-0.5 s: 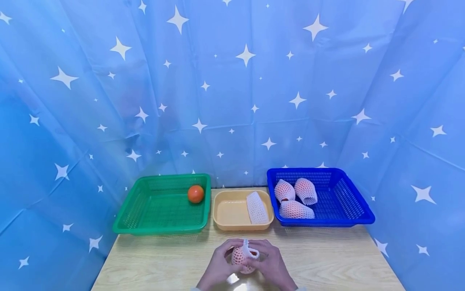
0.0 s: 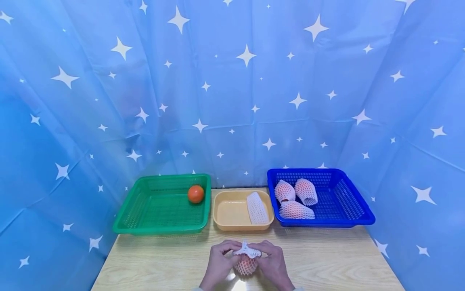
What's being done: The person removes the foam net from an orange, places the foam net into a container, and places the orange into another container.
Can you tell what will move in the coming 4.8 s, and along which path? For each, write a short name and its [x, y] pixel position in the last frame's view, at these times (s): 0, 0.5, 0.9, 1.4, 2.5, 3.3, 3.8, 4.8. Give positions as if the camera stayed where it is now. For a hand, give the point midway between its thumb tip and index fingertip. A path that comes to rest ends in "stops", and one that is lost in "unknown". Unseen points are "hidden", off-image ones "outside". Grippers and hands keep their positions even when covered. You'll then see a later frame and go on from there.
orange: [246, 264] [246, 256] [243, 258] [242, 260] [239, 263] stops
white foam net: [246, 258] [247, 250] [244, 253] [243, 253] [245, 243] [251, 204] [247, 203] [247, 209]
right hand: [256, 251] [254, 247] [254, 249] [257, 250] [258, 241] [261, 198] [256, 198] [253, 199]

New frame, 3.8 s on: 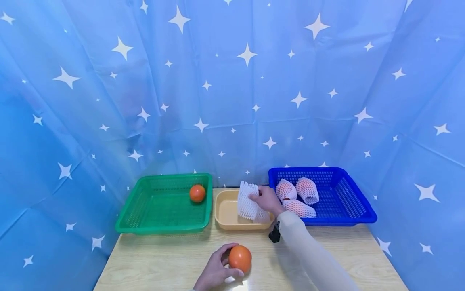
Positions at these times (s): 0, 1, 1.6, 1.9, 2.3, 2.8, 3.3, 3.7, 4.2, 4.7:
orange: [240, 259] [239, 258] [239, 258] [240, 257] [233, 248] [217, 225] [195, 201] [183, 188] [179, 184] [181, 189]
left hand: [247, 258] [246, 259] [246, 258] [246, 257] [239, 246] [222, 223] [201, 200] [189, 187] [187, 184] [188, 192]
right hand: [257, 197] [254, 198] [251, 195] [251, 198] [253, 197] [243, 203] [227, 213] [211, 223] [204, 227] [206, 227]

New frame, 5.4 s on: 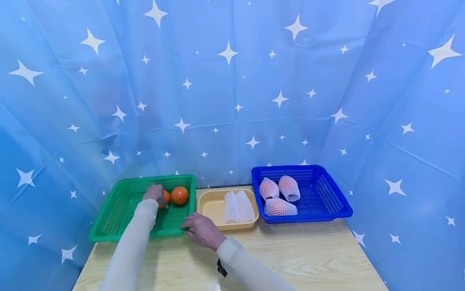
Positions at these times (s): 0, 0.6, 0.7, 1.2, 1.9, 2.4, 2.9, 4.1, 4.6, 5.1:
left hand: [170, 200] [170, 197] [170, 197] [172, 188] [176, 170] [193, 180] [218, 196] [279, 219] stops
right hand: [188, 231] [188, 231] [188, 231] [187, 231] [189, 231] [213, 213] [253, 193] [294, 177] [296, 180] [294, 183]

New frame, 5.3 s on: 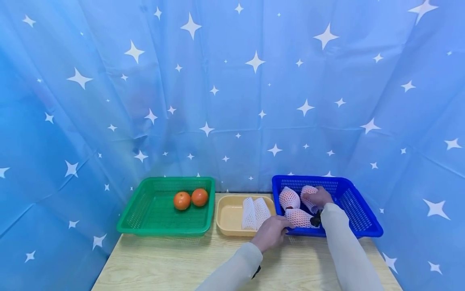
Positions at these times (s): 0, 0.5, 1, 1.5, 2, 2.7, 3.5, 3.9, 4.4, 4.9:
orange: [310, 196] [312, 193] [308, 187] [296, 193] [275, 217] [249, 249] [247, 263] [247, 268] [246, 270] [243, 266]
white foam net: [311, 198] [313, 194] [309, 189] [296, 195] [274, 218] [249, 250] [247, 261] [248, 264] [246, 265] [244, 261]
left hand: [296, 230] [297, 230] [297, 230] [294, 229] [260, 216] [250, 242] [254, 255] [253, 256] [247, 255] [248, 248]
right hand: [317, 192] [320, 187] [315, 182] [302, 187] [279, 213] [256, 251] [255, 256] [256, 259] [256, 259] [256, 263]

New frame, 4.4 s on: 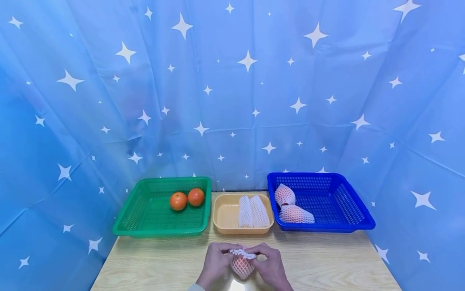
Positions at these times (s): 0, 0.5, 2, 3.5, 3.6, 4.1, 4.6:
left hand: [244, 252] [245, 245] [250, 256] [243, 262] stops

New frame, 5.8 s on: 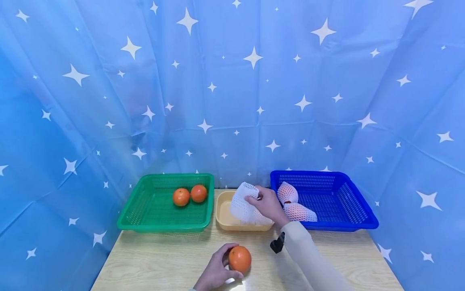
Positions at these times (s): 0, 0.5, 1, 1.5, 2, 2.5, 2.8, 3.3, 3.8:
orange: [240, 259] [239, 259] [240, 258] [240, 259] [240, 258] [230, 246] [220, 237] [192, 211] [170, 188]
white foam net: [246, 204] [236, 201] [235, 209] stops
left hand: [247, 259] [247, 259] [247, 260] [247, 258] [248, 257] [237, 246] [226, 235] [199, 211] [176, 187]
right hand: [253, 198] [242, 196] [241, 203] [242, 198] [241, 198] [242, 198] [240, 202] [225, 216] [211, 225]

